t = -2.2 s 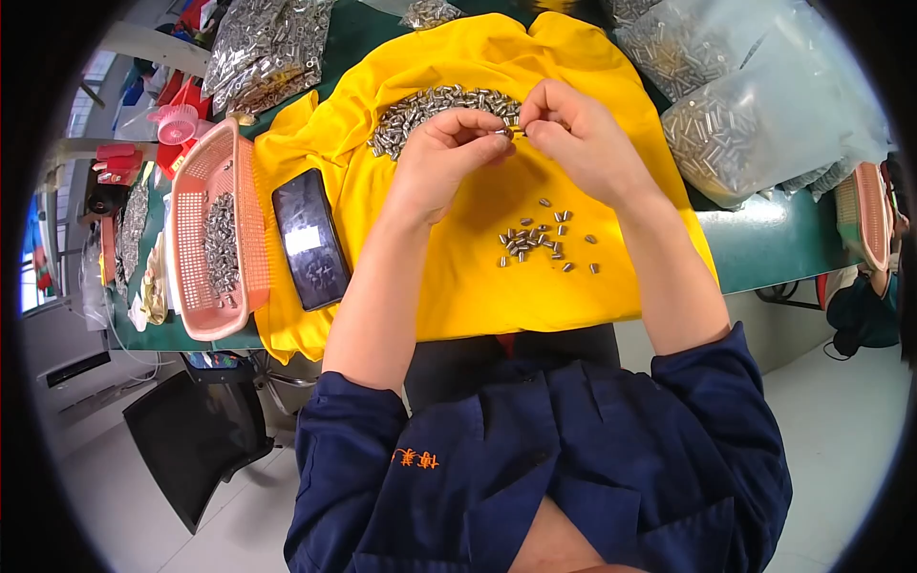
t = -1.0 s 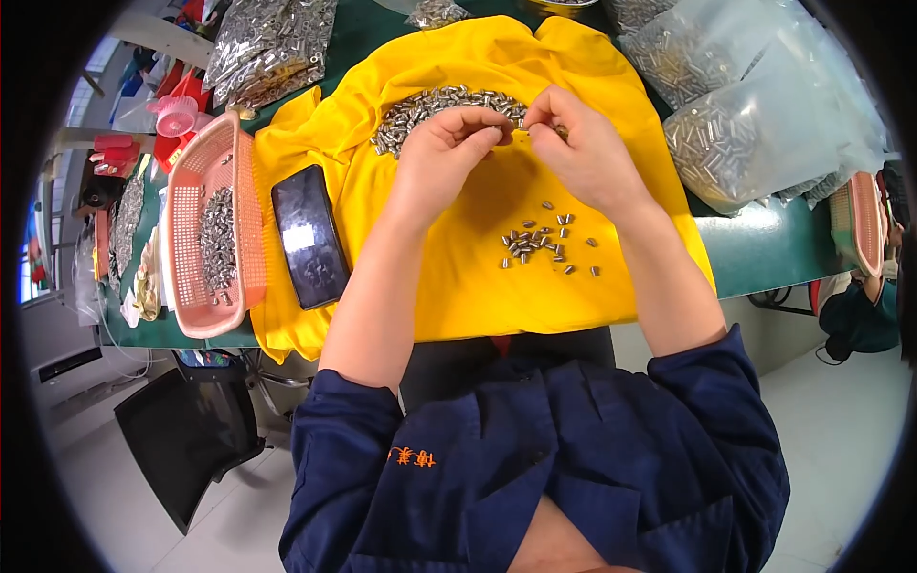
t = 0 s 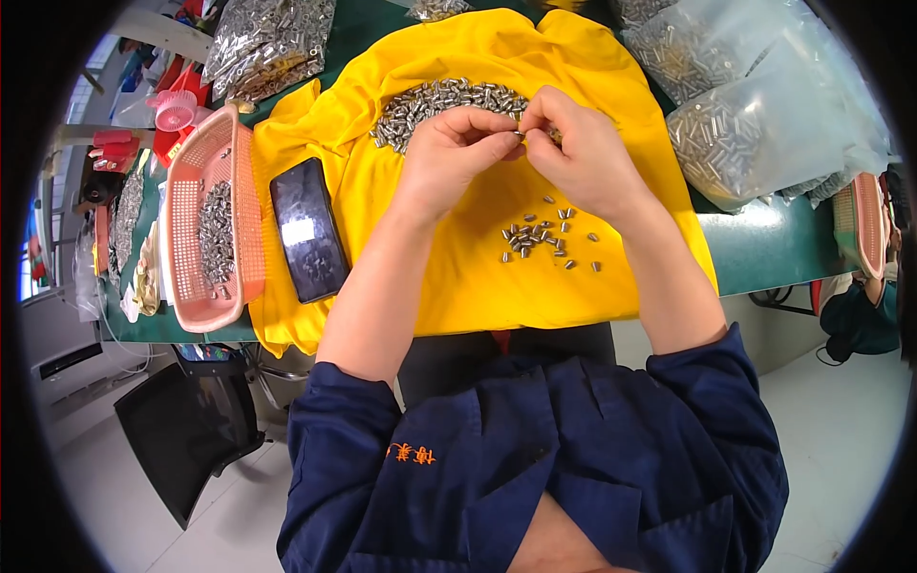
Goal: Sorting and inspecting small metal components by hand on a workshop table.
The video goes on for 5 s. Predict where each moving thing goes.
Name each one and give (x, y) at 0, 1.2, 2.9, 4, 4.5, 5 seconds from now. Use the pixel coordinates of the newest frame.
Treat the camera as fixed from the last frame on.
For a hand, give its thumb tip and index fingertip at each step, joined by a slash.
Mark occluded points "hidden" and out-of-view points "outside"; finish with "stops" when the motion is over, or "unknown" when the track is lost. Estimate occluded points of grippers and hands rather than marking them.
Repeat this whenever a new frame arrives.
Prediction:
thin metal gauge pin: (521, 136) (530, 109) (526, 127) (536, 91) (528, 133) (521, 143)
small silver metal cap: hidden hidden hidden (492, 104) (515, 133) (514, 143)
left hand: (507, 135)/(511, 126) (446, 157)/(448, 147) (473, 294)/(474, 286) (487, 123)/(486, 108) (501, 137)/(506, 123) (508, 146)/(510, 133)
right hand: (533, 133)/(535, 129) (542, 109)/(542, 105) (534, 135)/(532, 138) (548, 93)/(539, 95) (539, 129)/(539, 126) (533, 145)/(534, 141)

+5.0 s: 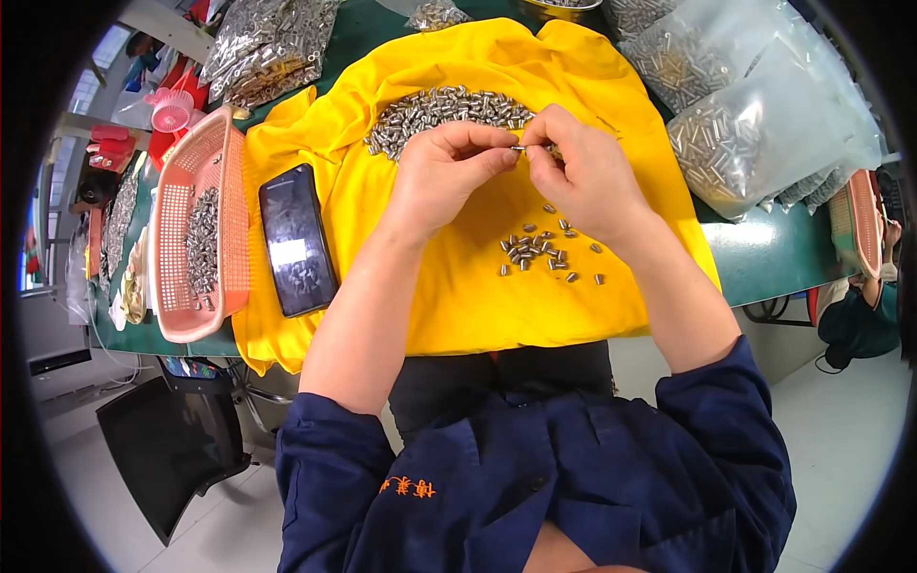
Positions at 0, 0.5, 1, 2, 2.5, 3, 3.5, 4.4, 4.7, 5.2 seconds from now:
thin metal gauge pin: (521, 148) (539, 129) (528, 141) (532, 138) (527, 143) (525, 146) (565, 100) (545, 113) (532, 138) (529, 143)
small silver metal cap: (513, 149) (495, 144) (508, 139) (511, 139) (517, 144) (519, 147) hidden hidden hidden hidden
left hand: (507, 152)/(509, 140) (492, 149)/(496, 139) (496, 141)/(502, 124) (500, 142)/(508, 125) (500, 145)/(508, 131) (507, 149)/(512, 133) (528, 185)/(540, 172) (511, 137)/(514, 126) (504, 140)/(511, 124) (514, 146)/(516, 133)
right hand: (534, 150)/(534, 145) (553, 127)/(555, 123) (541, 137)/(539, 132) (546, 135)/(543, 130) (540, 140)/(537, 135) (540, 142)/(540, 139) (576, 97)/(568, 98) (560, 112)/(557, 110) (547, 132)/(544, 131) (542, 141)/(539, 136)

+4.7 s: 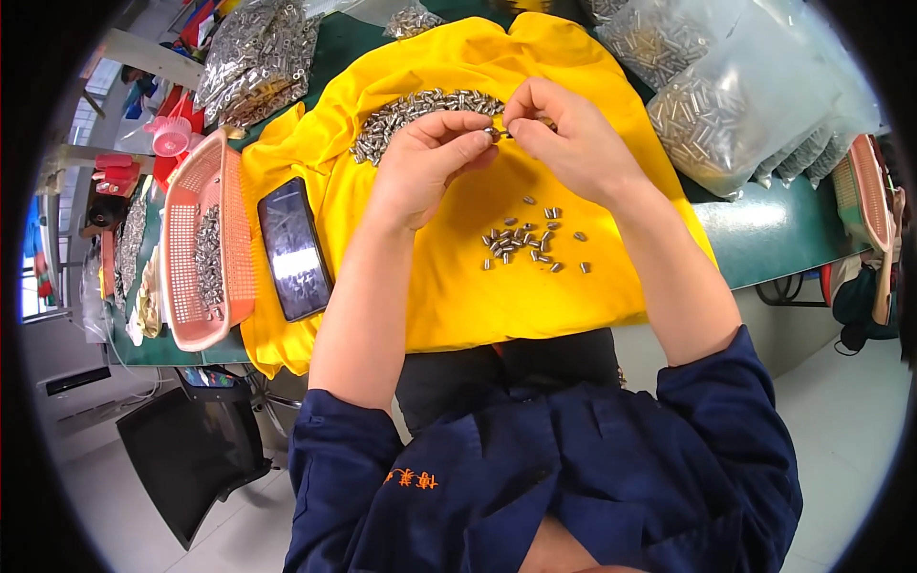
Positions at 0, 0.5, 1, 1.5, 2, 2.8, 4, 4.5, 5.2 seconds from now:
thin metal gauge pin: (504, 133) (503, 139) (518, 123) (508, 123) (503, 128) (538, 89) (508, 136) (516, 113) (512, 124)
left hand: (479, 138)/(485, 121) (490, 143)/(492, 130) (470, 137)/(470, 127) (476, 133)/(484, 121) (480, 133)/(487, 120) (504, 135)/(500, 122) (496, 137)/(500, 128) (486, 136)/(494, 124) (486, 126)/(493, 115)
right hand: (518, 126)/(516, 125) (514, 135)/(512, 130) (529, 115)/(530, 113) (520, 118)/(520, 117) (515, 125)/(516, 124) (549, 84)/(544, 84) (520, 132)/(520, 129) (532, 110)/(532, 109) (521, 118)/(518, 117)

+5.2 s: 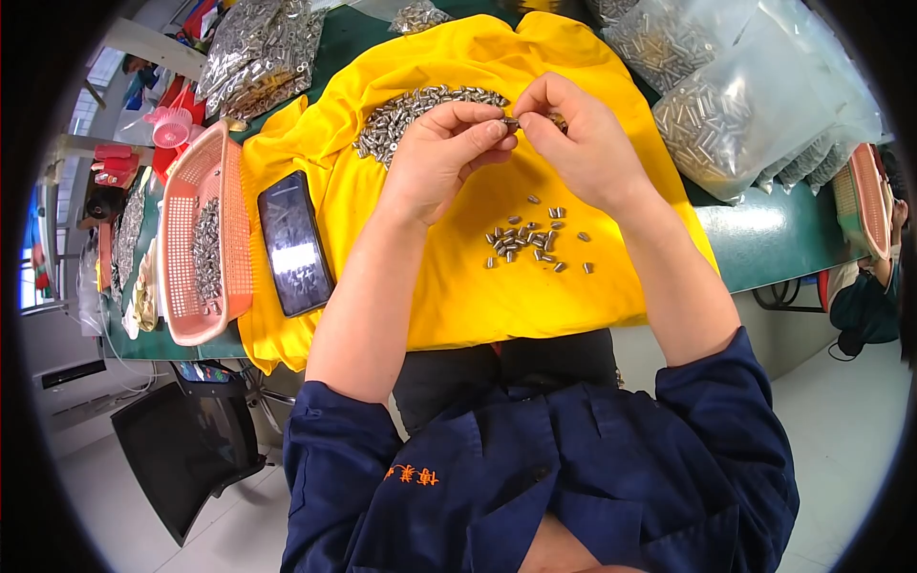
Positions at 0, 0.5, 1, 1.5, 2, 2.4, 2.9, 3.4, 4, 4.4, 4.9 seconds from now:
thin metal gauge pin: (519, 123) (513, 126) (510, 136) (540, 98) (555, 90) (585, 54) (537, 98) (525, 125) (541, 102) (521, 117) (523, 124)
small silver metal cap: (510, 125) (508, 127) (506, 137) outside hidden hidden hidden hidden hidden hidden hidden
small silver metal cap: hidden hidden hidden (527, 105) (527, 105) (523, 110) (518, 116) (518, 126) (490, 116) (497, 112) (516, 124)
left hand: (492, 124)/(499, 114) (498, 126)/(502, 116) (495, 135)/(495, 123) outside outside (510, 114)/(511, 107) (509, 126)/(511, 113) (505, 132)/(510, 119) (480, 118)/(485, 103) (488, 118)/(496, 102) (501, 124)/(505, 112)
right hand: (528, 118)/(526, 116) (527, 122)/(525, 121) (522, 130)/(522, 125) (560, 100)/(560, 94) (567, 91)/(567, 86) (599, 57)/(595, 57) (559, 91)/(557, 91) (537, 121)/(537, 120) (550, 106)/(550, 103) (535, 114)/(535, 112) (536, 119)/(536, 118)

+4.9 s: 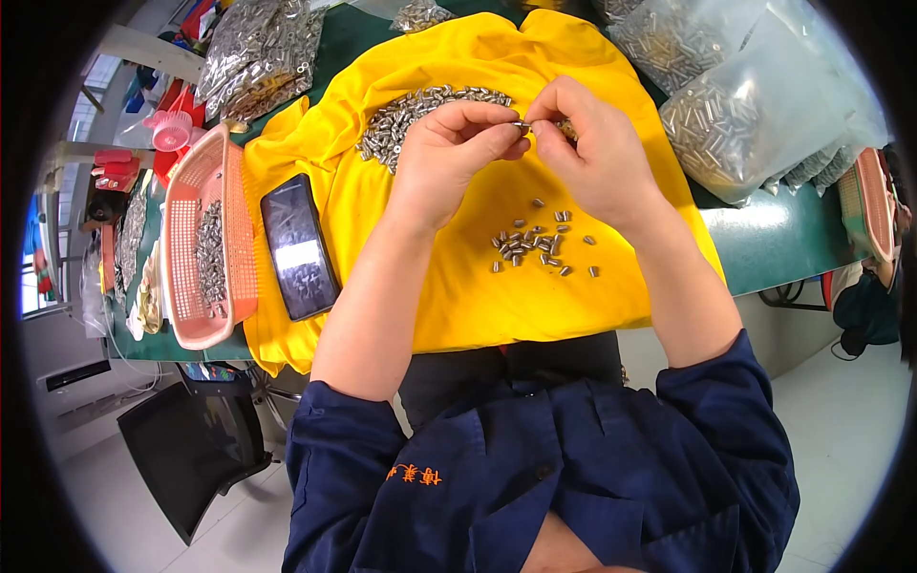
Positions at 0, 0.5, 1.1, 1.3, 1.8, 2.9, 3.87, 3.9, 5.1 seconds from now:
thin metal gauge pin: (529, 126) (560, 89) (547, 93) (547, 99) (527, 129) (526, 121) (558, 101) (557, 100) (533, 109)
small silver metal cap: hidden hidden hidden (513, 112) (518, 131) (507, 122) (556, 204) (563, 217) hidden
left hand: (505, 126)/(510, 113) (503, 176)/(511, 165) (494, 125)/(491, 117) (505, 121)/(506, 110) (509, 136)/(514, 122) (493, 124)/(496, 110) (530, 191)/(540, 176) (534, 197)/(547, 180) (506, 129)/(508, 116)
right hand: (542, 122)/(542, 120) (568, 93)/(565, 88) (564, 92)/(560, 86) (564, 98)/(560, 94) (540, 129)/(537, 124) (540, 118)/(540, 115) (570, 100)/(569, 97) (570, 100)/(570, 96) (553, 108)/(549, 103)

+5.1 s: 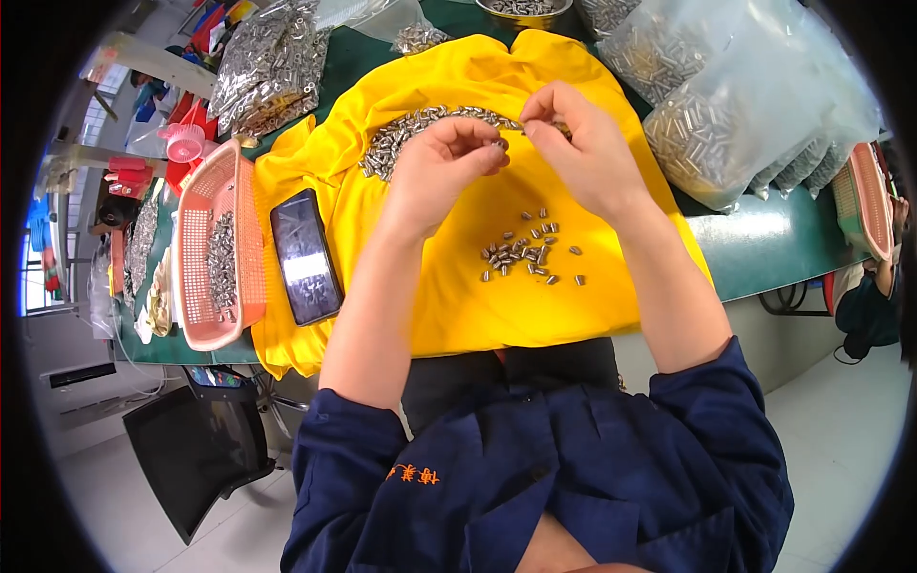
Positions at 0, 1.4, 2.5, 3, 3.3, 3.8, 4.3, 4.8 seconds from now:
thin metal gauge pin: (519, 127) (516, 139) (541, 112) (527, 118) (524, 129) (514, 150) (515, 144) (517, 135)
small silver metal cap: hidden hidden hidden hidden (502, 144) (508, 153) (481, 153) (487, 136)
left hand: (495, 147)/(498, 134) (484, 146)/(492, 132) (493, 170)/(501, 158) (476, 144)/(477, 136) (494, 151)/(497, 145) (496, 154)/(502, 143) (476, 157)/(481, 147) (481, 145)/(485, 132)
right hand: (536, 125)/(534, 121) (527, 138)/(528, 134) (550, 114)/(549, 110) (540, 119)/(541, 113) (537, 123)/(538, 120) (526, 145)/(524, 142) (532, 140)/(534, 133) (532, 136)/(532, 130)

